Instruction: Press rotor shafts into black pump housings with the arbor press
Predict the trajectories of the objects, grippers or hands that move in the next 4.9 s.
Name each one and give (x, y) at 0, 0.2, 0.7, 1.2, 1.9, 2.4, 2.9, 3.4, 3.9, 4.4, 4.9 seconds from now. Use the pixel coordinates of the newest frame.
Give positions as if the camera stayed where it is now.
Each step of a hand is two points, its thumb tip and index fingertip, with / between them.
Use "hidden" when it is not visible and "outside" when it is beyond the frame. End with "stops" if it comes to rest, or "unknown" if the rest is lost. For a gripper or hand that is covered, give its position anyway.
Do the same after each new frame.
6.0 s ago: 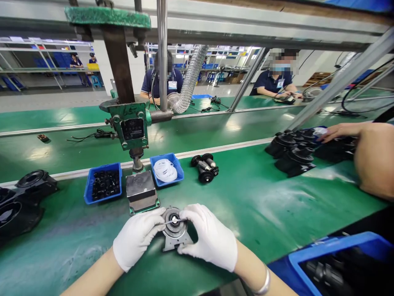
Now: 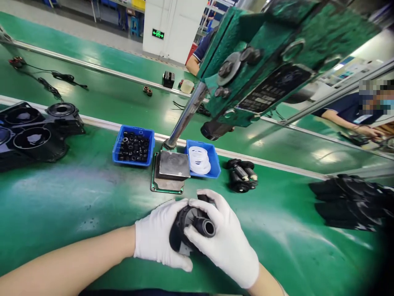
black pump housing with rotor fitted: (184, 242) (183, 242) (183, 243) (183, 243) (189, 221) (189, 171) (187, 172) (185, 169) (187, 170) (184, 240) (182, 223)
black pump cover with spout: (193, 226) (192, 227) (193, 227) (192, 226) (188, 199) (192, 154) (192, 153) (189, 152) (191, 151) (189, 223) (189, 213)
left hand: (192, 273)/(197, 214) (191, 272)/(198, 212) (191, 269)/(199, 212) (189, 270)/(193, 205) (183, 225)/(191, 178) (193, 175)/(192, 136) (193, 174)/(191, 136) (190, 173)/(186, 135) (193, 178)/(186, 134) (176, 245)/(190, 205) (172, 246)/(189, 197)
right hand: (190, 224)/(191, 204) (189, 224)/(191, 203) (189, 224)/(191, 204) (189, 224)/(192, 200) (334, 181)/(300, 144) unknown

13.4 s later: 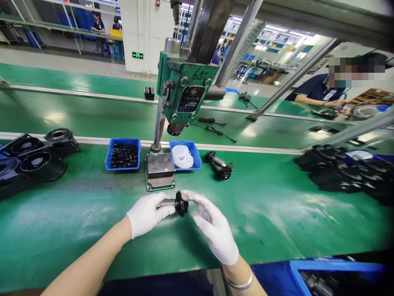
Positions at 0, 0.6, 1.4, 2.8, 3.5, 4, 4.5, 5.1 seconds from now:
rotor shaft with black impeller: (176, 203) (177, 211) (167, 213) hidden hidden (181, 197) (170, 196) (171, 199)
small black rubber bushing: hidden hidden hidden hidden hidden (152, 184) (154, 189) (156, 192)
left hand: (173, 208)/(171, 207) (173, 217)/(173, 211) (155, 211)/(148, 213) unknown
right hand: (195, 215)/(190, 198) (185, 222)/(185, 207) (183, 226)/(180, 227) unknown

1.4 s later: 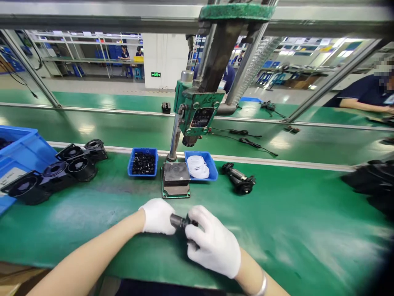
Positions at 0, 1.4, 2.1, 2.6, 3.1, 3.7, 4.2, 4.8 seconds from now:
rotor shaft with black impeller: (183, 223) hidden hidden (196, 207) (186, 205) (187, 208) (188, 208) (195, 207)
small black rubber bushing: hidden hidden hidden (168, 191) (170, 196) (172, 199) (173, 199) (181, 197)

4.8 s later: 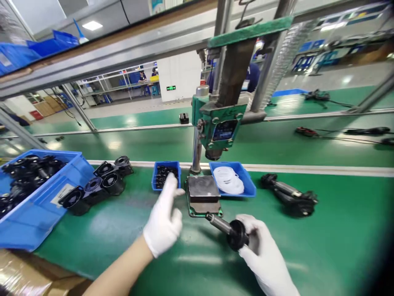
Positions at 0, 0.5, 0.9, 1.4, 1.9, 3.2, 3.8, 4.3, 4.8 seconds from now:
rotor shaft with black impeller: (229, 230) (232, 224) (234, 225) (234, 228) (233, 227) (228, 230) (224, 234) (239, 246) (244, 268)
small black rubber bushing: (209, 217) (213, 210) (216, 210) (215, 213) (213, 213) (211, 216) (205, 222) (215, 232) (216, 250)
black pump housing: (122, 166) (130, 163) (154, 197) (156, 210) (156, 228) (156, 228) (156, 228) (169, 222) (203, 266)
left hand: (173, 206)/(172, 176) (138, 160)/(131, 155) (151, 191)/(145, 177) (152, 206)/(151, 188) (139, 222)/(138, 198) (167, 228)/(173, 219) (101, 268)/(110, 258) (171, 221)/(168, 218) (174, 223)/(184, 224)
right hand: (235, 237)/(242, 230) (239, 234)/(247, 226) (243, 236)/(249, 225) (242, 237)/(248, 227) (244, 237)/(248, 228) (238, 239)/(240, 223) (233, 244)/(236, 230) (250, 266)/(258, 246) (255, 285)/(267, 268)

